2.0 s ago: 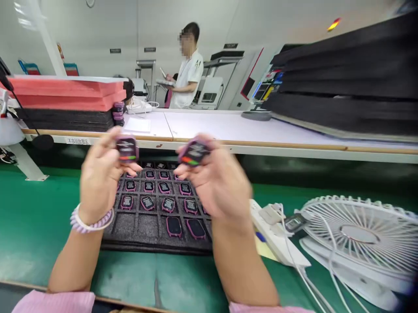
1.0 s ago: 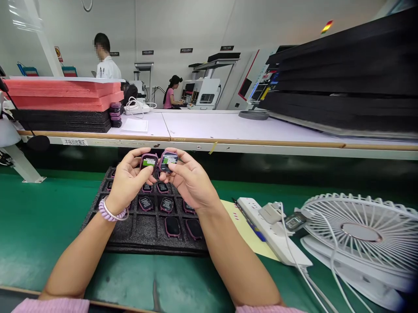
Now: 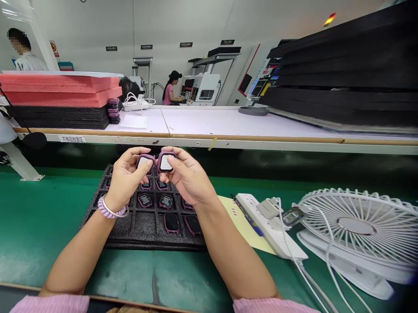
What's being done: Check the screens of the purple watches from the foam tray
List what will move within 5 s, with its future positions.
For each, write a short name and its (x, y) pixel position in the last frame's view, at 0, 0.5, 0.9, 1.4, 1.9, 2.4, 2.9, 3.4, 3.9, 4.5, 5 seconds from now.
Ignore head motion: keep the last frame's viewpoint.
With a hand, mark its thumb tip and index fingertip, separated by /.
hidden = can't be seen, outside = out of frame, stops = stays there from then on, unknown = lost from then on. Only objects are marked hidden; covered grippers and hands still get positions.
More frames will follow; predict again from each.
left hand: (156, 161)/(149, 152) (156, 168)/(148, 147) (155, 163)/(151, 149) (154, 169)/(149, 146) (155, 169)/(153, 148) (152, 167)/(147, 145) (153, 167)/(149, 146) (155, 168)/(151, 146) (154, 167)/(150, 147) (156, 160)/(146, 151) (152, 167)/(145, 145)
right hand: (165, 157)/(162, 150) (161, 169)/(164, 147) (168, 154)/(165, 150) (161, 171)/(165, 149) (168, 155)/(168, 152) (166, 161)/(164, 147) (165, 161)/(165, 149) (171, 152)/(165, 151) stops

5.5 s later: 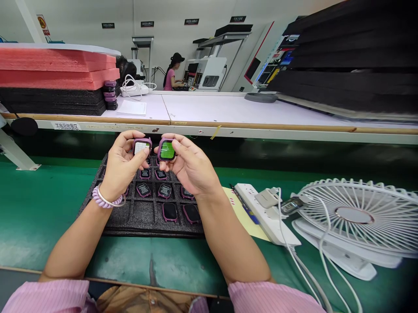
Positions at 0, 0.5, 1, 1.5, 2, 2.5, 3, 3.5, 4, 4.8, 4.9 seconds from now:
purple smartwatch: (142, 148) (142, 147) (145, 143) (144, 149) (145, 143) (146, 142) (137, 143) (110, 161) (85, 200) (93, 211) (93, 211)
purple smartwatch: (167, 150) (167, 149) (167, 150) (167, 150) (168, 149) (168, 148) (164, 146) (150, 159) (129, 191) (120, 210) (118, 212)
left hand: (156, 150)/(142, 137) (151, 148)/(142, 136) (148, 153)/(143, 129) (151, 142)/(142, 138) (147, 148)/(143, 130) (149, 154)/(143, 128) (151, 151)/(138, 129) (126, 166)/(118, 149) (96, 207)/(93, 186) (152, 209)/(151, 204) (170, 213)/(161, 206)
right hand: (170, 140)/(163, 138) (170, 141)/(163, 138) (170, 141)/(163, 138) (169, 141)/(163, 139) (170, 140)/(164, 138) (170, 140)/(164, 135) (166, 147)/(164, 133) (148, 159)/(147, 146) (125, 203)/(125, 180) (174, 189)/(181, 197) (185, 200)/(196, 209)

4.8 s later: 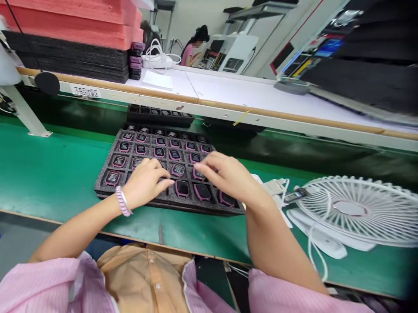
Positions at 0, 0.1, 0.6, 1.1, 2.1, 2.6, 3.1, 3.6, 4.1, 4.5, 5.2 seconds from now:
purple smartwatch: (182, 188) (184, 188) (191, 155) (162, 110) (164, 116) (167, 117) (166, 115) stops
purple smartwatch: (202, 192) (204, 192) (214, 163) (197, 105) (197, 115) (198, 115) (203, 112) (203, 113) (204, 113) (203, 112) (197, 115)
left hand: (170, 182)/(167, 178) (184, 187)/(175, 181) (199, 164)/(191, 158) (177, 112)/(172, 100) (179, 117)/(173, 102) (183, 117)/(175, 103) (183, 118)/(176, 103) (182, 117)/(174, 101) stops
right hand: (193, 166)/(198, 174) (199, 178)/(209, 187) (203, 167)/(207, 167) (201, 106)/(193, 97) (207, 114)/(190, 105) (206, 116)/(191, 104) (214, 112)/(199, 101) (209, 114)/(197, 101) (215, 113)/(199, 101) (213, 114)/(199, 101) (201, 114)/(193, 105)

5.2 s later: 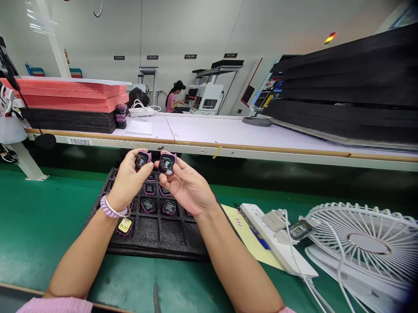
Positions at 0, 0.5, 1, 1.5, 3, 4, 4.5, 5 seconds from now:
purple smartwatch: (142, 161) (148, 161) (152, 163) (153, 164) (152, 165) (156, 167) stops
purple smartwatch: (167, 163) (167, 165) (170, 164) (172, 166) stops
left hand: (155, 164)/(148, 152) (150, 159)/(148, 148) (155, 165)/(152, 151) (157, 169)/(153, 154) (159, 169)/(154, 155) (157, 169)/(158, 157) (156, 168)/(156, 155) (157, 171)/(157, 153)
right hand: (168, 164)/(163, 155) (171, 159)/(165, 154) (171, 166)/(170, 155) (170, 165)/(170, 156) (170, 174)/(169, 156) (170, 165)/(173, 158) (171, 170)/(172, 157) (172, 174)/(172, 156)

